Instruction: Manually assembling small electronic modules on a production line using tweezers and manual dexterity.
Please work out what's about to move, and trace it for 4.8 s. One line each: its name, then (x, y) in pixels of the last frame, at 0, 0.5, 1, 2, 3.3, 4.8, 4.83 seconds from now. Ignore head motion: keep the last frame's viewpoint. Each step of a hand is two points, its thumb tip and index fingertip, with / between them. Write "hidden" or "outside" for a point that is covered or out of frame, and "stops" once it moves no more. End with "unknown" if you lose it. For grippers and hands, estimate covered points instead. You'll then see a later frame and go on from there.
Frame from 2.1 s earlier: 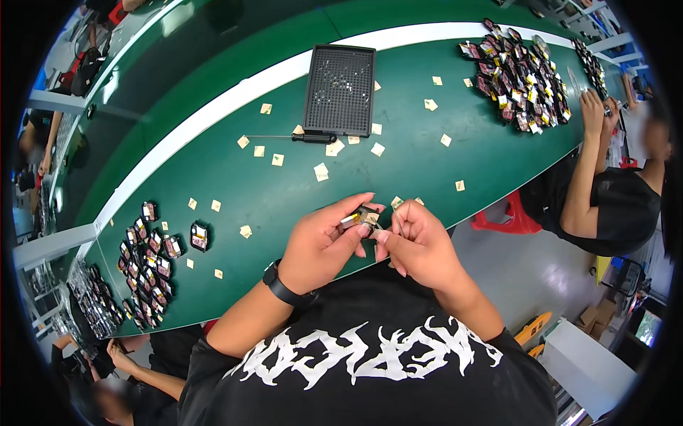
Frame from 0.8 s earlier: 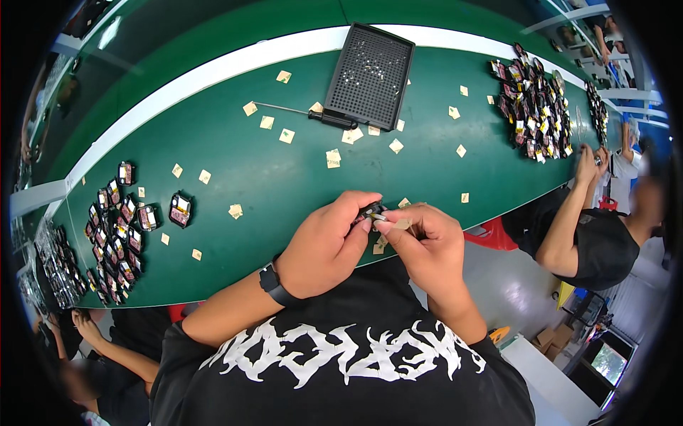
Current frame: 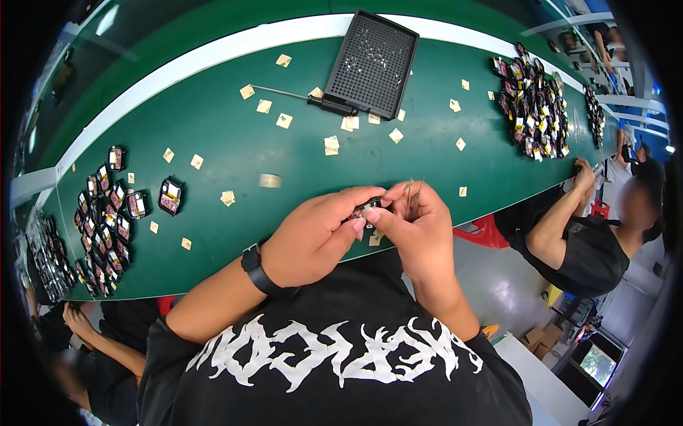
black electronic module with silver battery: (367, 208) (366, 207) (368, 222) (154, 247) stops
black electronic module with silver battery: hidden hidden hidden (515, 135) (338, 209) (332, 193) (332, 194)
metal tweezers: (410, 202) (411, 211) (421, 243) hidden hidden (375, 222) (374, 222)
left hand: (359, 224)/(378, 190) (362, 220)/(377, 189) (341, 235)/(385, 195) (162, 249)/(154, 232) (338, 207)/(346, 169) (314, 192)/(327, 171) (313, 192)/(327, 172)
right hand: (370, 209)/(383, 199) (380, 215)/(374, 209) (391, 241)/(391, 217) (502, 133)/(522, 128) (398, 228)/(406, 253) (345, 218)/(365, 219) (344, 219)/(365, 219)

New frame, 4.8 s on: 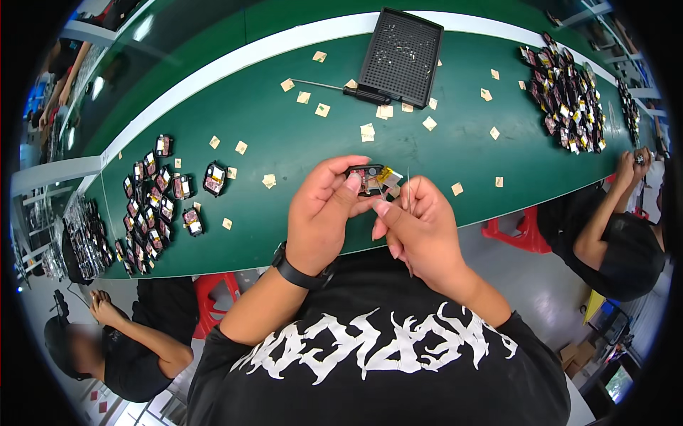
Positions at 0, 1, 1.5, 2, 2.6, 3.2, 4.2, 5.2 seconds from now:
black electronic module with silver battery: (368, 179) (369, 185) (367, 188) (364, 183) (363, 179) (360, 178) (339, 203) (176, 237)
metal tweezers: (409, 208) (417, 201) (413, 200) (417, 192) (413, 191) (406, 182) hidden hidden
left hand: (350, 176)/(364, 158) (365, 191)/(364, 169) (369, 198)/(368, 178) (353, 183)/(364, 171) (356, 179)/(365, 163) (357, 184)/(363, 165) (336, 196)/(344, 180) (182, 233)/(174, 224)
right hand: (380, 203)/(401, 205) (392, 208)/(395, 191) (391, 201)/(395, 186) (385, 187)/(386, 182) (381, 185)/(384, 180) (374, 177)/(374, 177) (517, 150)/(515, 152) (545, 102)/(546, 89)

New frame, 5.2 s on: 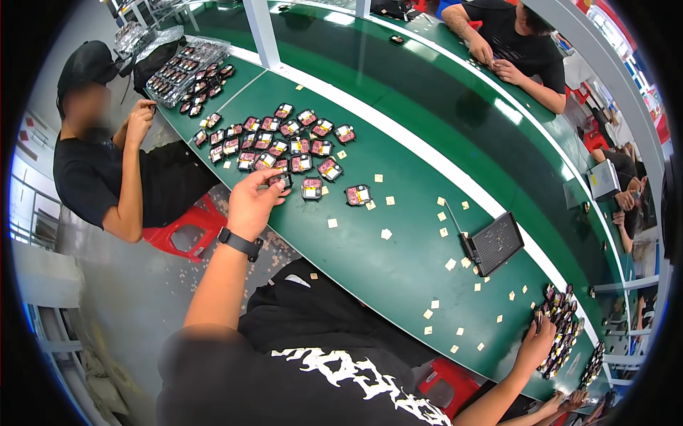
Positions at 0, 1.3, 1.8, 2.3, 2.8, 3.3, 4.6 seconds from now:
black electronic module with silver battery: (539, 321) (463, 329) (448, 336) (412, 303) (420, 282) stops
metal tweezers: hidden (462, 355) (442, 356) (410, 346) (420, 311) (425, 304) (436, 306)
left hand: (281, 184)/(281, 172) (365, 211)/(364, 200) (369, 163)/(368, 151) (433, 280)/(435, 305) (420, 277)/(428, 273) (419, 278)/(426, 271) (419, 275)/(425, 267)
right hand: (537, 325)/(543, 318) (459, 340)/(469, 339) (445, 345)/(454, 344) (415, 330)/(422, 319) (420, 305)/(415, 305) (421, 294)/(415, 301) (424, 290)/(426, 292)

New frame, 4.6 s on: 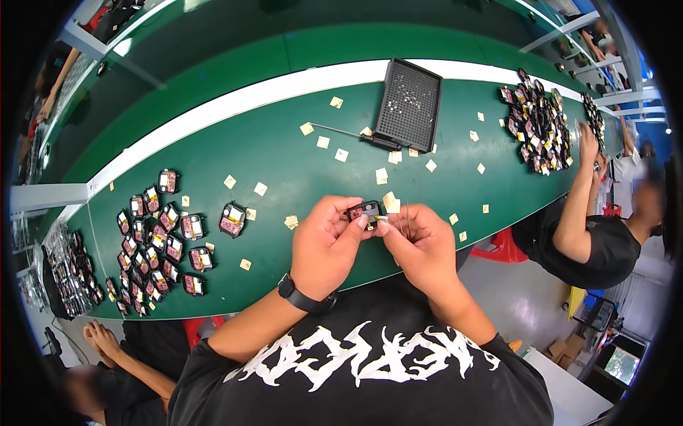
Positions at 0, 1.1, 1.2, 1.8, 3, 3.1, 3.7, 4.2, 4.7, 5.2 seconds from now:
black electronic module with silver battery: (366, 213) (363, 216) (364, 219) (378, 236) (179, 298) (177, 296) (175, 302) stops
metal tweezers: (407, 228) (404, 224) (407, 219) (414, 222) (258, 300) (260, 299) (267, 305) (352, 225) (456, 120) (521, 186)
left hand: (361, 219)/(360, 202) (359, 230)/(360, 215) (359, 232)/(360, 216) (361, 247)/(373, 223) (182, 301)/(173, 294) (180, 299)/(170, 294) (166, 305)/(154, 302) (210, 242)/(192, 230) (209, 216)/(190, 197) (224, 166)/(220, 160)
right hand: (381, 226)/(385, 224) (371, 224)/(381, 221) (372, 223)/(384, 219) (397, 230)/(391, 222) (262, 300)/(228, 290) (260, 301)/(226, 291) (263, 304)/(245, 297) (354, 174)/(383, 172) (431, 108)/(441, 101) (508, 172)/(508, 174)

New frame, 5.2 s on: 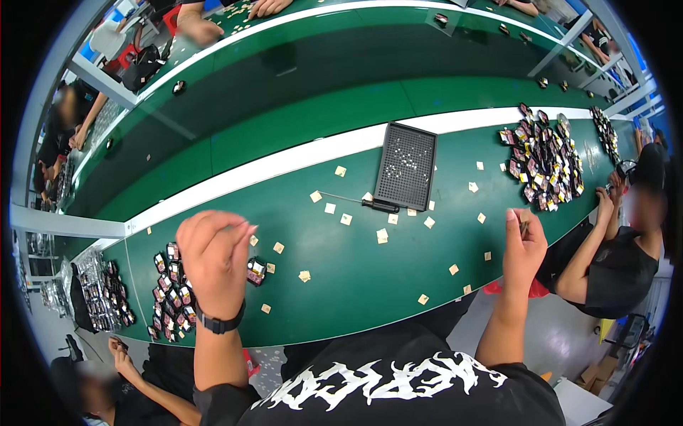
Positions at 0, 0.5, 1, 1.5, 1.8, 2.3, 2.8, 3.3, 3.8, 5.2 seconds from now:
black electronic module with silver battery: hidden hidden hidden hidden (457, 239) (374, 273) (377, 271) (379, 275) (378, 275) (381, 280)
metal tweezers: (523, 227) (528, 228) (511, 182) (494, 212) (480, 235) (447, 279) (418, 286) (410, 288) stops
left hand: (245, 231)/(241, 228) (399, 181)/(407, 169) (388, 291)/(391, 277) (415, 304)/(418, 292) (410, 289)/(410, 260) (373, 281)/(374, 253) (371, 279)/(373, 250) (366, 281)/(375, 256) (366, 281)/(375, 256) (368, 283)/(377, 260)
right hand: (509, 215)/(510, 216) (520, 220)/(526, 217) (516, 186)/(519, 180) (518, 183)/(518, 170) (471, 251)/(464, 246) (434, 277)/(439, 284) (407, 292)/(415, 279) (387, 287)/(402, 285) (389, 293)/(406, 290) (393, 296)/(409, 295)

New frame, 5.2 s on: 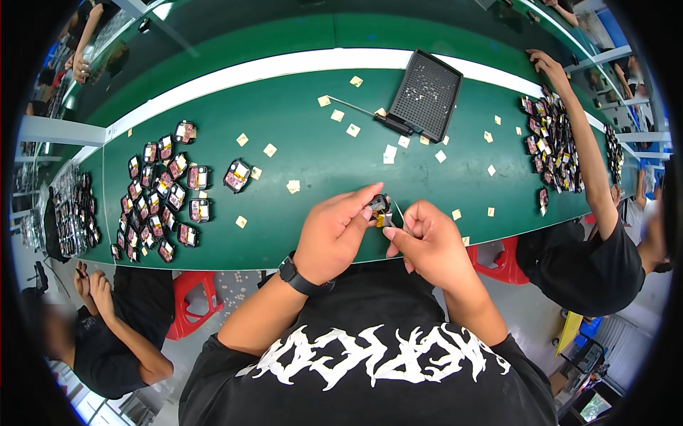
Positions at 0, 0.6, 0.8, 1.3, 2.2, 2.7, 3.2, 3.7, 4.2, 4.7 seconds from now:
black electronic module with silver battery: (379, 210) (378, 209) (376, 209) (377, 208) (373, 208) (373, 208) (372, 251) (336, 246) (154, 214) (131, 187)
metal tweezers: (406, 226) (406, 223) (404, 221) (418, 224) (409, 216) (411, 202) (419, 238) (395, 231) (364, 214) (259, 184)
left hand: (364, 210)/(378, 187) (365, 213)/(378, 186) (363, 211)/(377, 186) (366, 215)/(377, 186) (365, 218)/(378, 186) (368, 221)/(380, 187) (355, 269)/(383, 220) (324, 254)/(338, 224) (157, 221)/(149, 202) (145, 197)/(131, 178)
right hand: (388, 230)/(406, 233) (386, 226)/(405, 228) (383, 226)/(402, 227) (386, 231)/(396, 208) (380, 212)/(381, 209) (379, 208)/(383, 196) (392, 250)/(385, 234) (381, 238)/(380, 228) (349, 220)/(351, 209) (257, 200)/(258, 170)

